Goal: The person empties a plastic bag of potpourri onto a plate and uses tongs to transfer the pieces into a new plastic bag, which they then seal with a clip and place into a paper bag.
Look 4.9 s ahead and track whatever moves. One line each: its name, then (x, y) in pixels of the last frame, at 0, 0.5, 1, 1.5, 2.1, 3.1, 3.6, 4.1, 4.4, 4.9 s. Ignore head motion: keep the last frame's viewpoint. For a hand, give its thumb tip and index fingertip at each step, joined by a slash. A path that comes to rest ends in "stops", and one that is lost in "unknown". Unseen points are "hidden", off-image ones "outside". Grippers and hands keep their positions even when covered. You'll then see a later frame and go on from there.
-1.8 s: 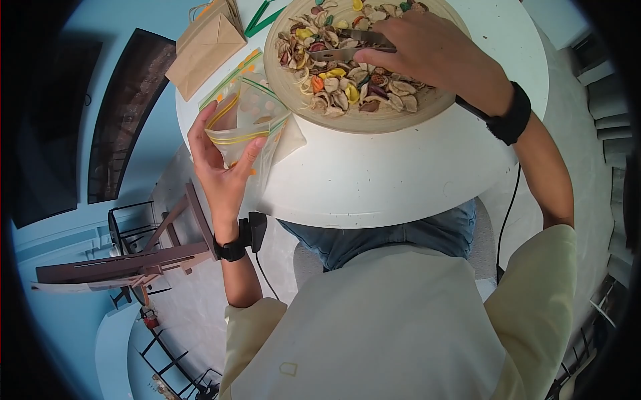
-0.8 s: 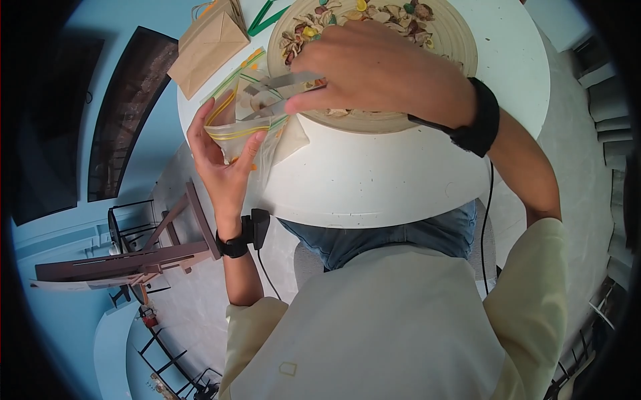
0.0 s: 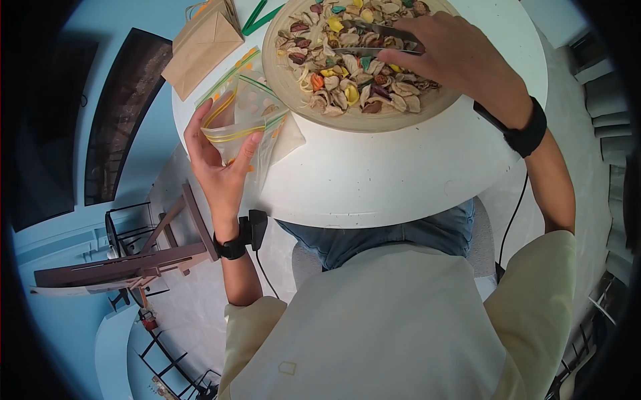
metal tongs: (379, 41) (392, 36) (389, 48) (383, 43) (320, 52) (395, 51) (424, 72) (413, 61) (415, 57) (311, 77)
right hand: (384, 62)/(403, 24) (400, 60)/(423, 28) (392, 71)/(420, 38) (397, 63)/(412, 36) (330, 84)/(345, 54) (400, 72)/(427, 58) (441, 97)/(464, 75) (427, 78)/(442, 59) (425, 76)/(440, 50) (322, 97)/(336, 60)

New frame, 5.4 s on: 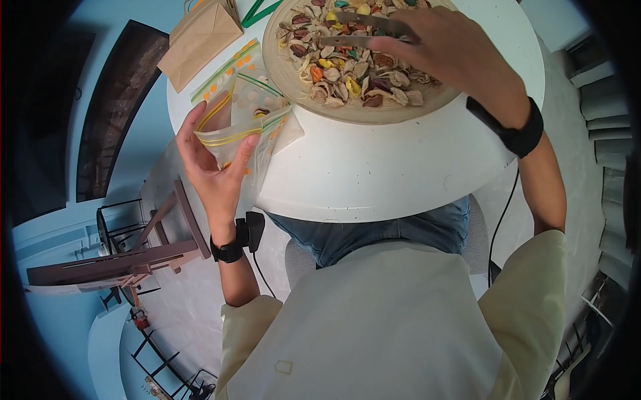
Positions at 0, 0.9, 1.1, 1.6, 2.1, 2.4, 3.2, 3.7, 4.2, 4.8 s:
metal tongs: (367, 31) (402, 45) (400, 45) (291, 88) (391, 36) (413, 70) (375, 45) (328, 68) (403, 30) (428, 54)
right hand: (378, 56)/(400, 25) (409, 66)/(423, 41) (411, 64)/(424, 40) (312, 102)/(333, 75) (405, 65)/(419, 40) (423, 90)/(450, 71) (386, 69)/(401, 42) (348, 90)/(361, 60) (420, 33)/(438, 33) (440, 75)/(454, 48)

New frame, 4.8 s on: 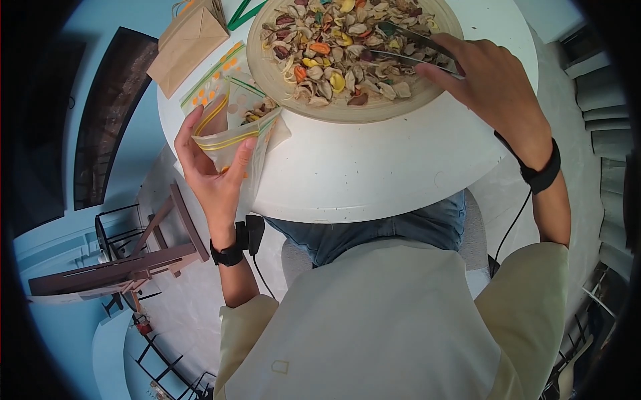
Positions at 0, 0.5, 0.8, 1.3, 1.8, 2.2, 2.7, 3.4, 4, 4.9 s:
metal tongs: (415, 49) (404, 40) (373, 32) (316, 49) (363, 46) (379, 47) (348, 41) (343, 68) (412, 75) (382, 33)
right hand: (428, 70)/(442, 42) (408, 62)/(416, 34) (387, 50)/(402, 26) (321, 85)/(334, 46) (363, 69)/(389, 38) (385, 70)/(396, 35) (363, 52)/(373, 16) (334, 103)/(346, 62) (426, 100)/(445, 70) (393, 58)/(411, 28)

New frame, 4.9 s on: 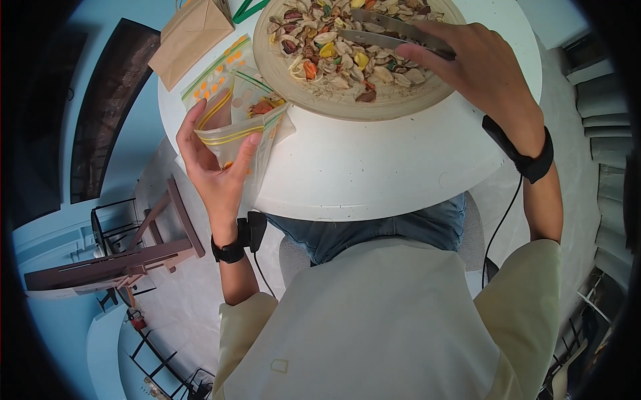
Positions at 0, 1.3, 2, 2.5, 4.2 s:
metal tongs: (395, 32) (386, 45) (275, 99) (330, 30) (374, 40)
clear zip bag with yellow and green seal: (238, 116) (238, 117) (236, 120) (206, 128) (229, 114)
left hand: (259, 136)/(201, 105) (260, 136)/(202, 105) (257, 138)/(194, 107) (192, 142)/(143, 140) (244, 132)/(180, 103)
right hand: (405, 57)/(423, 29) (393, 64)/(401, 36) (295, 111)/(316, 84) (338, 74)/(350, 38) (385, 67)/(397, 28)

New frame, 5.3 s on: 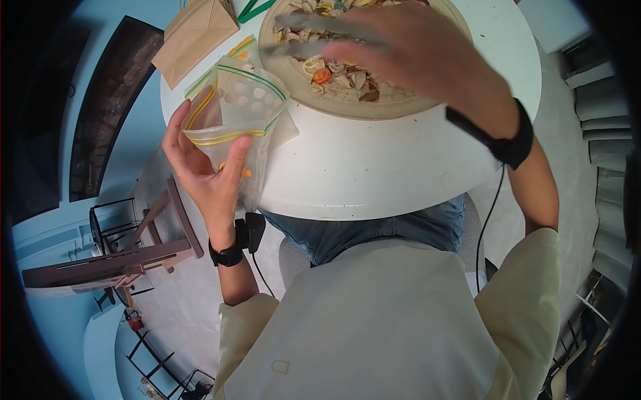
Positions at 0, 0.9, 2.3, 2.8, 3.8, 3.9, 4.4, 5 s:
metal tongs: (322, 36) (416, 55) (314, 66) (430, 69) (402, 32) (382, 27) (342, 32) (471, 77)
right hand: (337, 70)/(358, 45) (429, 75)/(443, 44) (354, 42)/(367, 15) (449, 90)/(463, 59) (417, 50)/(426, 25) (396, 53)/(404, 23) (359, 61)/(369, 27) (478, 96)/(497, 74)

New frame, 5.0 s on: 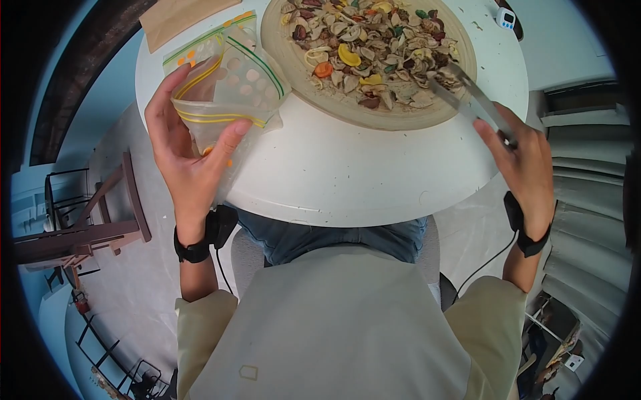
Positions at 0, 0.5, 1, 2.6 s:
metal tongs: (473, 104) (441, 79) (410, 46) (431, 76)
right hand: (477, 123)/(496, 107) (445, 98)/(461, 84) (420, 76)/(432, 55) (440, 94)/(454, 80)

